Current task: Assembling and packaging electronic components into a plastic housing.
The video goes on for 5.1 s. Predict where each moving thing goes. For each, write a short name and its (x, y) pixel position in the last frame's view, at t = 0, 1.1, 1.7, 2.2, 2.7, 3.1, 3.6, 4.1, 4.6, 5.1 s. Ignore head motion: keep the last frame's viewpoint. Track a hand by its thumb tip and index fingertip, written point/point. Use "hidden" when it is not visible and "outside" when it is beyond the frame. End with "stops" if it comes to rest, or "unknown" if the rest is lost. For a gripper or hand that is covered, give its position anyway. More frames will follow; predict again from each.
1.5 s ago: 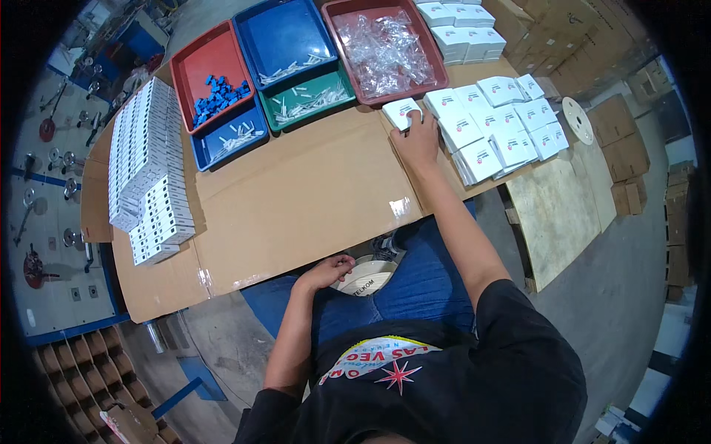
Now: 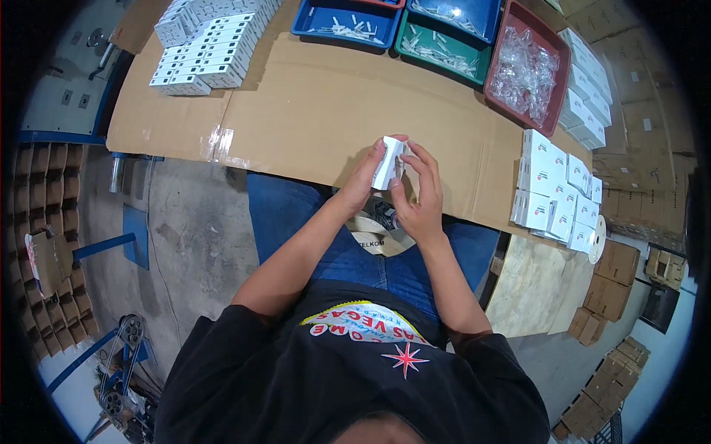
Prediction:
white plastic housing base: (384, 163) (389, 203) (390, 203) (390, 202) (390, 207) (390, 207) (392, 198) (392, 180) (396, 174) (400, 180)
white square housing lid: (393, 163) (396, 202) (396, 203) (394, 201) (395, 207) (394, 207) (398, 198) (403, 183) (404, 170) (410, 182)
left hand: (378, 139)/(402, 138) (396, 173)/(411, 183) (399, 181)/(410, 187) (397, 178)/(409, 182) (399, 166)/(417, 182) (397, 168)/(414, 180) (397, 169)/(413, 176) (390, 148)/(417, 161) (379, 147)/(409, 150) (390, 170)/(408, 142)
right hand: (395, 179)/(402, 158) (378, 199)/(388, 192) (377, 199)/(392, 194) (377, 196)/(391, 191) (376, 200)/(391, 197) (378, 201)/(391, 197) (380, 197)/(387, 181) (411, 163)/(420, 147) (400, 168)/(417, 146) (423, 150)/(419, 154)

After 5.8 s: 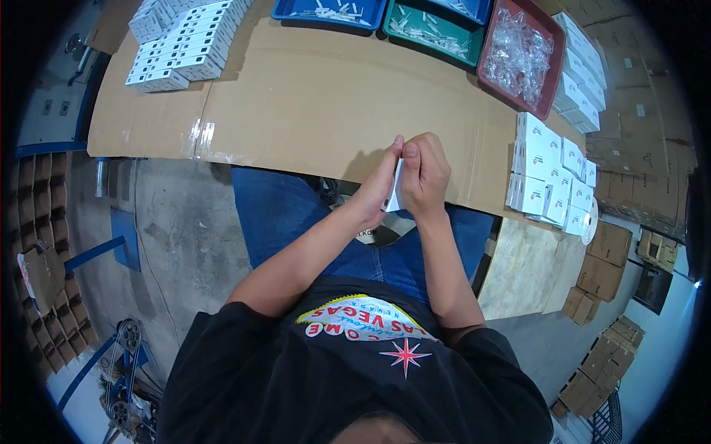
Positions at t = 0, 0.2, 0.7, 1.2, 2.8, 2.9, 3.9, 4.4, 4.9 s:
white plastic housing base: (392, 191) (391, 192) (390, 201) (390, 209) (392, 193) (392, 193) (391, 196) (388, 185) (392, 195)
white square housing lid: (398, 186) (396, 186) (395, 192) (395, 210) (400, 193) (400, 193) (398, 195) (395, 183) (398, 192)
left hand: (391, 136)/(423, 155) (390, 135)/(422, 153) (387, 137)/(414, 154) (390, 147)/(414, 159) (386, 137)/(420, 167) (386, 138)/(421, 169) (399, 159)/(416, 167) (382, 133)/(411, 150) (398, 150)/(416, 159)
right hand: (407, 144)/(408, 153) (406, 138)/(405, 151) (401, 141)/(404, 155) (397, 143)/(402, 160) (380, 204)/(389, 172) (379, 203)/(389, 175) (379, 202)/(396, 183) (380, 199)/(382, 164) (377, 201)/(386, 176)

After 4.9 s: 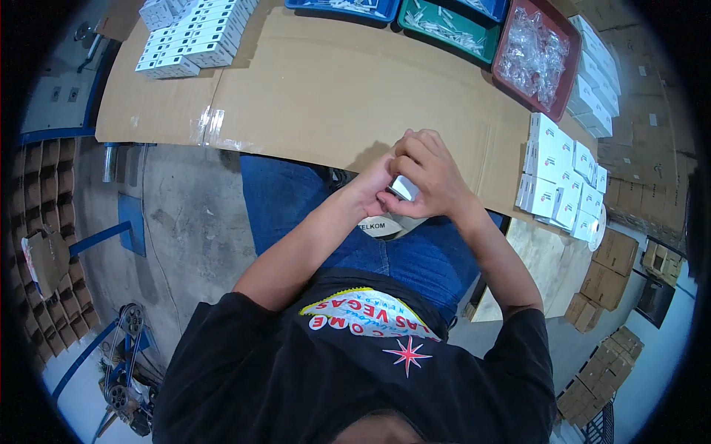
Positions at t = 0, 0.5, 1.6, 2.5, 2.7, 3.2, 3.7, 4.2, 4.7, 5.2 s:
white plastic housing base: (401, 189) (398, 192) (382, 140) (385, 119) (385, 118) stops
white square housing lid: (408, 186) (407, 193) (440, 153) (444, 134) stops
left hand: (409, 144)/(427, 154) (414, 154)/(428, 159) (377, 116)/(370, 108) (377, 146)/(373, 90) (377, 143)/(368, 91) (381, 141)/(367, 91) (379, 144)/(366, 92) (360, 125)/(352, 97) (366, 131)/(353, 100) (369, 131)/(353, 99)
right hand: (386, 194)/(396, 169) (390, 197)/(404, 179) (437, 141)/(445, 144) (432, 155)/(446, 116) (432, 155)/(446, 118) (431, 156)/(445, 119) (431, 155)/(446, 120) (511, 96)/(517, 94) (537, 81)/(546, 87) (546, 88)/(547, 91)

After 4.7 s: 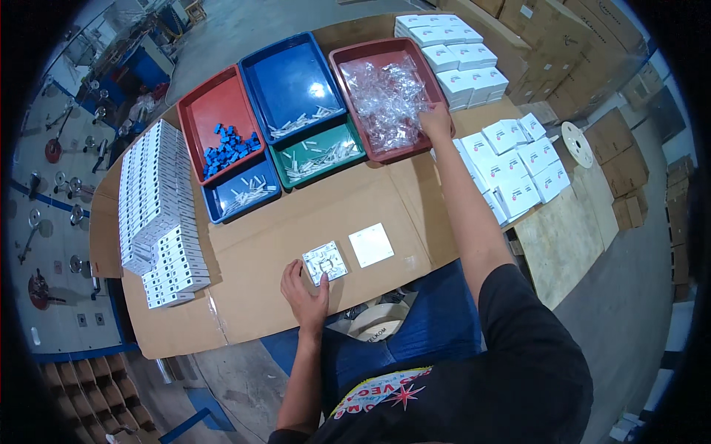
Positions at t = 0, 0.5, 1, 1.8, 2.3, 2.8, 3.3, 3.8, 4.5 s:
small clear plastic bag: hidden (431, 106) (436, 116) (364, 275) (359, 273) (362, 275) (361, 285) (361, 290) (358, 291)
left hand: (324, 276)/(300, 263) (326, 275)/(299, 262) (322, 271)/(298, 259) (367, 276)/(355, 262) (347, 275)/(352, 273) (352, 276)/(355, 270) (366, 286)/(347, 265) (375, 300)/(358, 276) (371, 297)/(361, 277)
right hand: (418, 112)/(430, 107) (429, 109)/(434, 109) (438, 106)/(436, 105) (373, 268)/(362, 248) (368, 269)/(363, 258) (373, 269)/(369, 265) (374, 276)/(368, 276) (376, 282)/(363, 279) (381, 282)/(373, 284)

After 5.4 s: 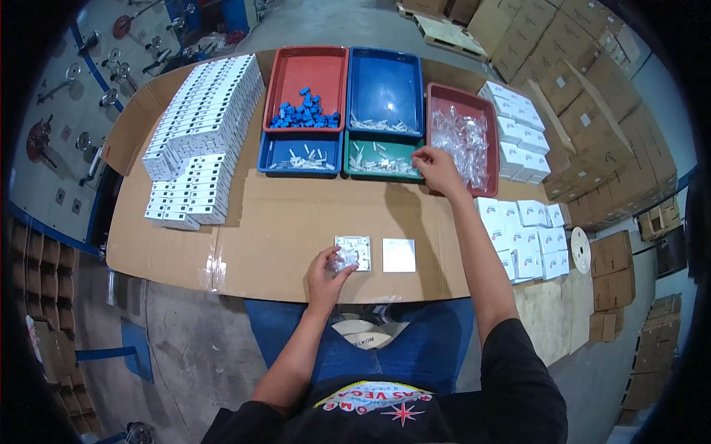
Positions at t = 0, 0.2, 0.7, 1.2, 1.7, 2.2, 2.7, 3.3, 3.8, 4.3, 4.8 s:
small white plastic sleeve: hidden hidden hidden (415, 127) (373, 246) hidden hidden hidden hidden hidden hidden
right hand: (412, 162)/(411, 159) (409, 133)/(409, 132) (400, 127)/(405, 124) (406, 133)/(411, 131) (382, 246)/(380, 242) (362, 267)/(362, 263) (362, 266)/(357, 263) (412, 171)/(409, 168) (408, 125)/(405, 124) (403, 126)/(401, 125) (400, 125)/(397, 124)

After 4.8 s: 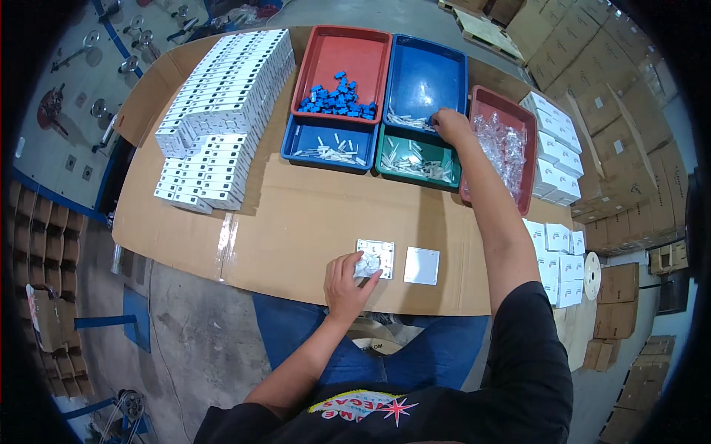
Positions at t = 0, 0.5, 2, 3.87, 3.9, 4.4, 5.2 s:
small white plastic piece: hidden hidden hidden (429, 177) (416, 179) (387, 259) hidden
right hand: (438, 124)/(435, 123) (439, 126)/(441, 123) (384, 266)/(382, 263) (422, 174)/(424, 167) (420, 183)/(421, 176) (385, 262)/(386, 256) (371, 270)/(369, 267)

